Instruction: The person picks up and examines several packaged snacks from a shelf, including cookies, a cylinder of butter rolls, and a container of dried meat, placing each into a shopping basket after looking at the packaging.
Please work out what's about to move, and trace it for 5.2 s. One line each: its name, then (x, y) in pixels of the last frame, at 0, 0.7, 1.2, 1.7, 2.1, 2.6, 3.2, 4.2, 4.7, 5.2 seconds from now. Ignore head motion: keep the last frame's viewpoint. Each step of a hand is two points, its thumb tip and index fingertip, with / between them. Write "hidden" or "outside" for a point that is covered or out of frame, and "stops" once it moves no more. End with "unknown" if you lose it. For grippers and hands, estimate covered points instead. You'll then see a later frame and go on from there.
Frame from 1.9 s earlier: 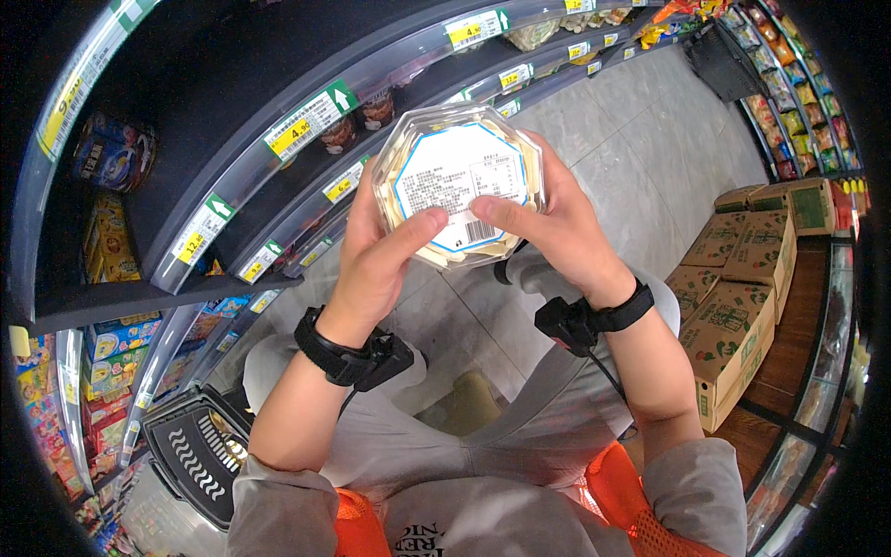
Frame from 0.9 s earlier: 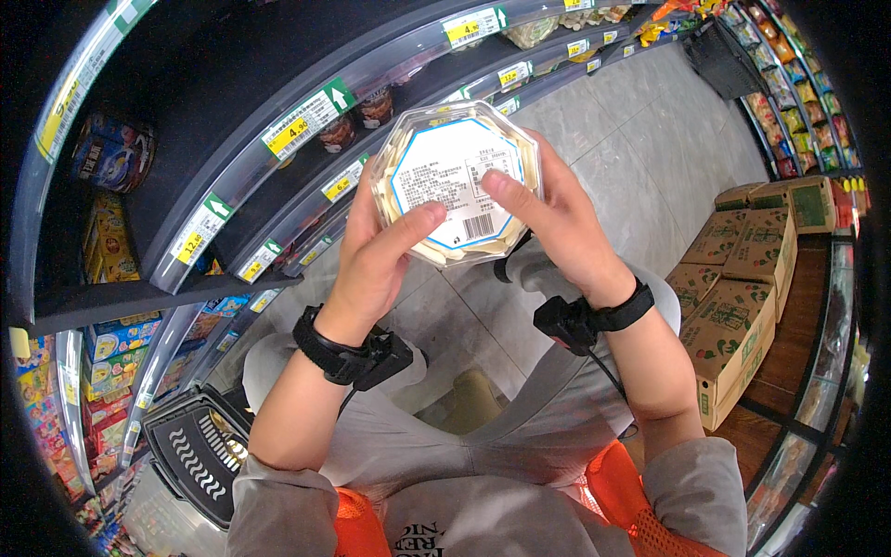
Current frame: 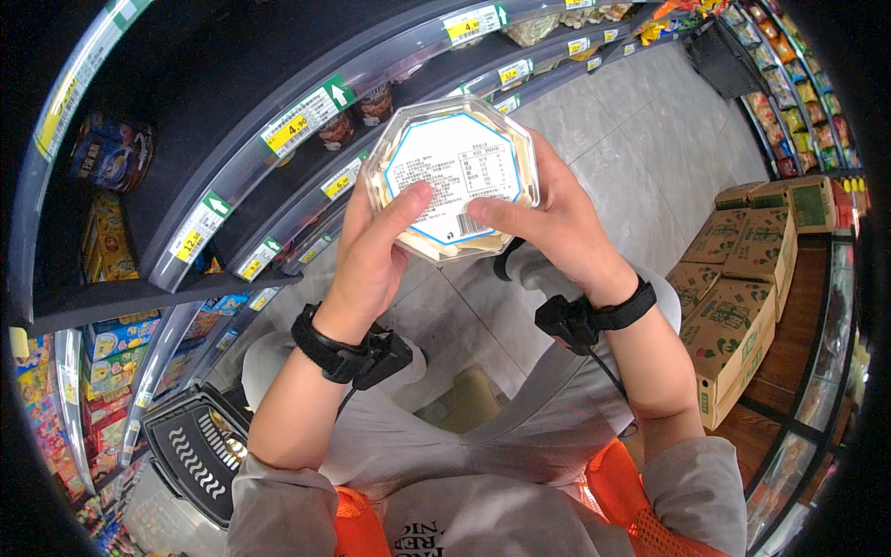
clear octagonal snack tub with blue label: (451, 178) (474, 150) (393, 189) (195, 381) (191, 460) (230, 425) (231, 423) (228, 427) (205, 443) hidden
left hand: (422, 183)/(416, 144) (385, 178)/(396, 145) (373, 174)/(361, 141) (197, 406)/(176, 336) (193, 463)/(190, 451) (235, 420)/(233, 418) (234, 422)/(234, 416) (229, 415)/(231, 416) (182, 429)/(176, 416) (489, 109)/(483, 89)
right hand: (473, 209)/(486, 134) (492, 189)/(523, 115) (475, 170)/(484, 85) (232, 296)/(232, 226) (200, 431)/(188, 414) (229, 411)/(234, 397) (238, 402)/(242, 388) (229, 422)/(231, 403) (180, 346)/(197, 322) (487, 3)/(486, 30)

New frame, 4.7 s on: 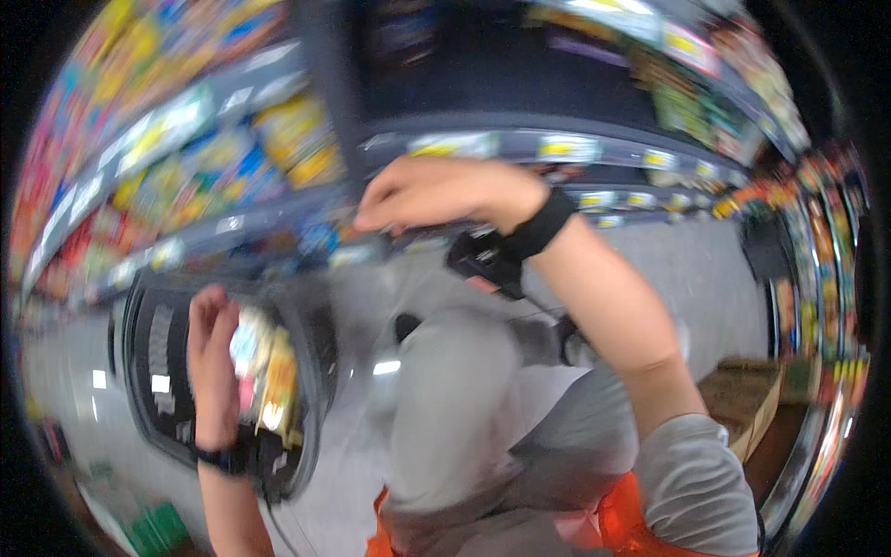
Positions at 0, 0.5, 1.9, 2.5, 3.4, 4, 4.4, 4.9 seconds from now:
clear octagonal snack tub with green label: hidden hidden (664, 211) (669, 243) (676, 237) (677, 226) (667, 232) (653, 235)
left hand: (233, 309)/(230, 291) (662, 222)/(657, 208) (651, 233)/(643, 195) (666, 243)/(653, 221) (661, 251)/(666, 205) (662, 222)/(647, 197) (649, 200)/(645, 223) (638, 190)/(638, 219)
right hand: (361, 221)/(374, 218) (675, 158)/(663, 172) (672, 235)/(676, 206) (688, 258)/(681, 232) (680, 255)/(697, 221) (703, 254)/(698, 212) (700, 234)/(672, 239) (684, 233)/(657, 238)

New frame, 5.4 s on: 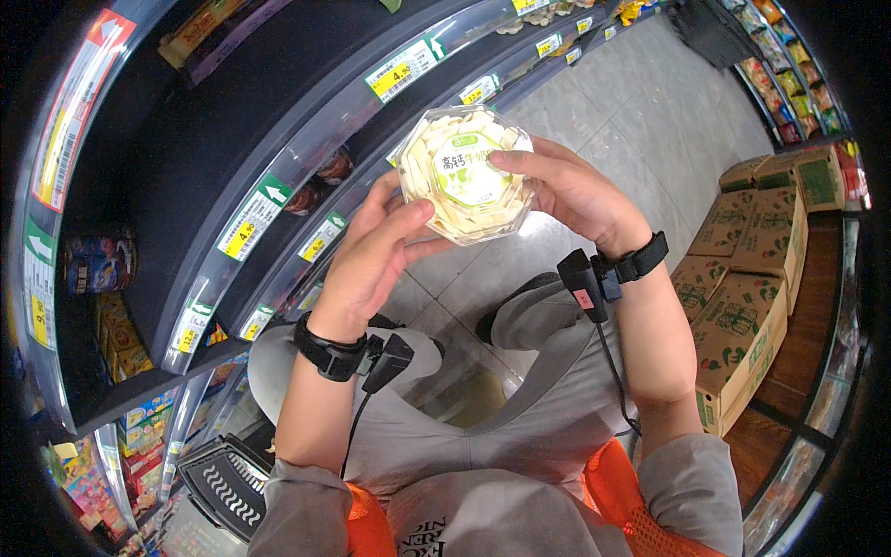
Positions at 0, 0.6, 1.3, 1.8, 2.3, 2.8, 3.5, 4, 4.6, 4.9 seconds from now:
clear octagonal snack tub with green label: (464, 174) (412, 186) (457, 181) (452, 187) (454, 188) stops
left hand: (427, 201)/(429, 176) (399, 199)/(413, 159) (380, 174)/(416, 158) (436, 208)/(423, 166) (439, 207)/(425, 162) (443, 208)/(426, 167) (445, 209)/(428, 171) (433, 209)/(425, 170) (457, 232)/(430, 168) (456, 233)/(432, 168)
right hand: (498, 156)/(483, 149) (486, 202)/(455, 164) (490, 166)/(469, 151) (484, 174)/(470, 163) (483, 177)/(472, 163) (479, 204)/(472, 165) (482, 204)/(472, 169) (478, 190)/(467, 169) (484, 171)/(469, 160) (484, 172)/(471, 162)

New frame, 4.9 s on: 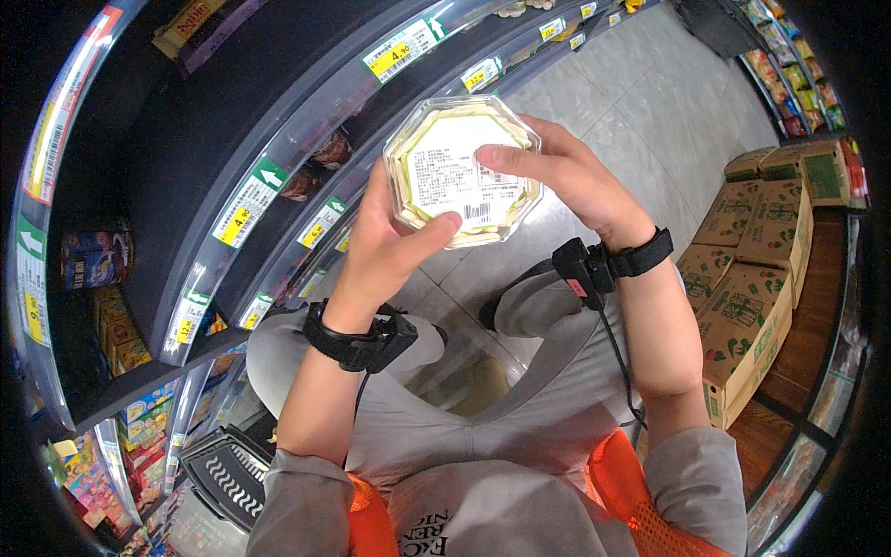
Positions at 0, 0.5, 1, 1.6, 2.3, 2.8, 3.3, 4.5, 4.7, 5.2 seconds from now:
clear octagonal snack tub with green label: (462, 171) (466, 145) (434, 160) (457, 178) (170, 500) (225, 528) (248, 472) (240, 501) stops
black plastic shopping basket: (235, 480) (235, 480) (235, 480) (235, 480) (235, 480) (235, 480) (235, 480) (257, 513) (259, 501) (271, 473)
left hand: (458, 215)/(432, 149) (467, 222)/(429, 132) (383, 204)/(427, 136) (458, 176)/(443, 151) (168, 481)/(152, 438) (225, 517)/(221, 506) (249, 452)/(248, 446) (315, 471)/(310, 470) (312, 443)/(311, 444) (329, 404)/(323, 405)
right hand: (487, 152)/(473, 143) (488, 137)/(493, 123) (508, 129)/(492, 102) (499, 150)/(495, 112) (300, 351)/(271, 291) (226, 500)/(218, 481) (250, 452)/(253, 445) (224, 465)/(231, 457) (227, 419)/(236, 408) (390, 128)/(372, 133)

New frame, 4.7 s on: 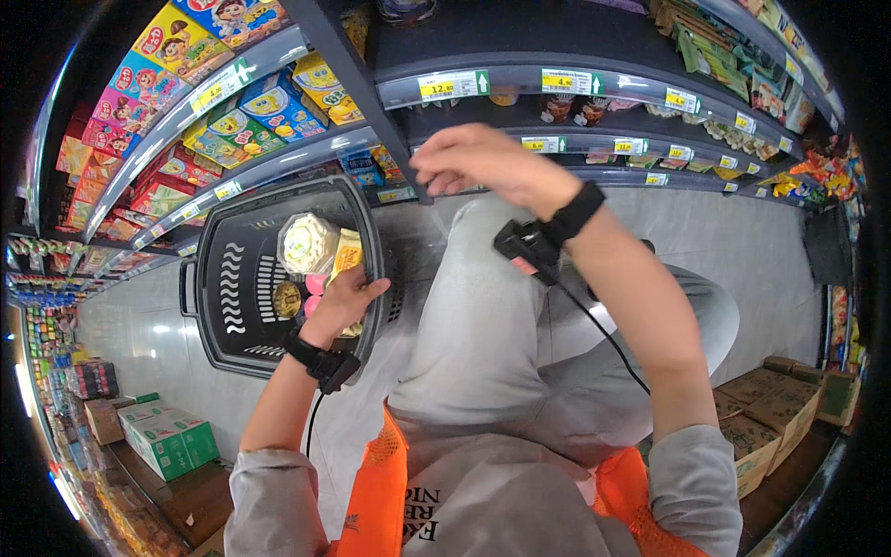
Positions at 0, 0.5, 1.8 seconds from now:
black plastic shopping basket: (292, 278) (365, 250) (442, 181)
left hand: (386, 282)/(372, 287) (452, 255)/(430, 259) (638, 121)/(620, 110)
right hand: (421, 158)/(417, 167) (668, 124)/(652, 120) (641, 105)/(640, 102)

